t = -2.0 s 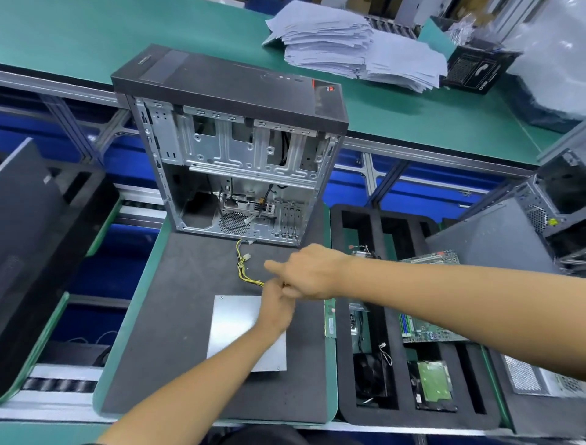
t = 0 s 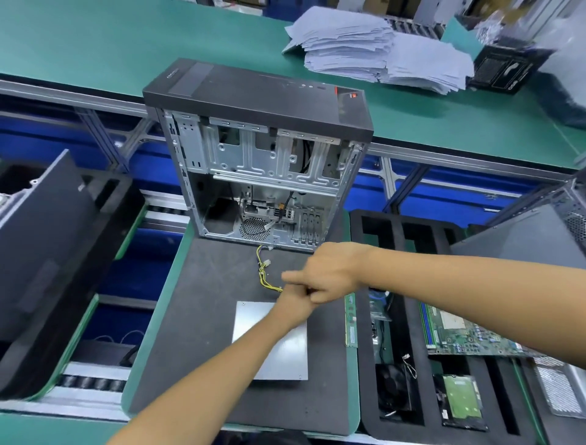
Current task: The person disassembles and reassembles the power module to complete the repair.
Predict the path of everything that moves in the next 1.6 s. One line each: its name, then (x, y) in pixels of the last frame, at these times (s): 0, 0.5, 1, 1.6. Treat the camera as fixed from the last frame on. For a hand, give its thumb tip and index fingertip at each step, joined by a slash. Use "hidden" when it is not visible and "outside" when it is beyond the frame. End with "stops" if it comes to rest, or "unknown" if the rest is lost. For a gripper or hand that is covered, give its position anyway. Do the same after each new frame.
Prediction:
orange and black screwdriver: hidden hidden (313, 293) (326, 325)
right hand: (307, 287)/(298, 275) (305, 278)/(305, 271) (317, 284)/(318, 278) (331, 344)/(331, 335)

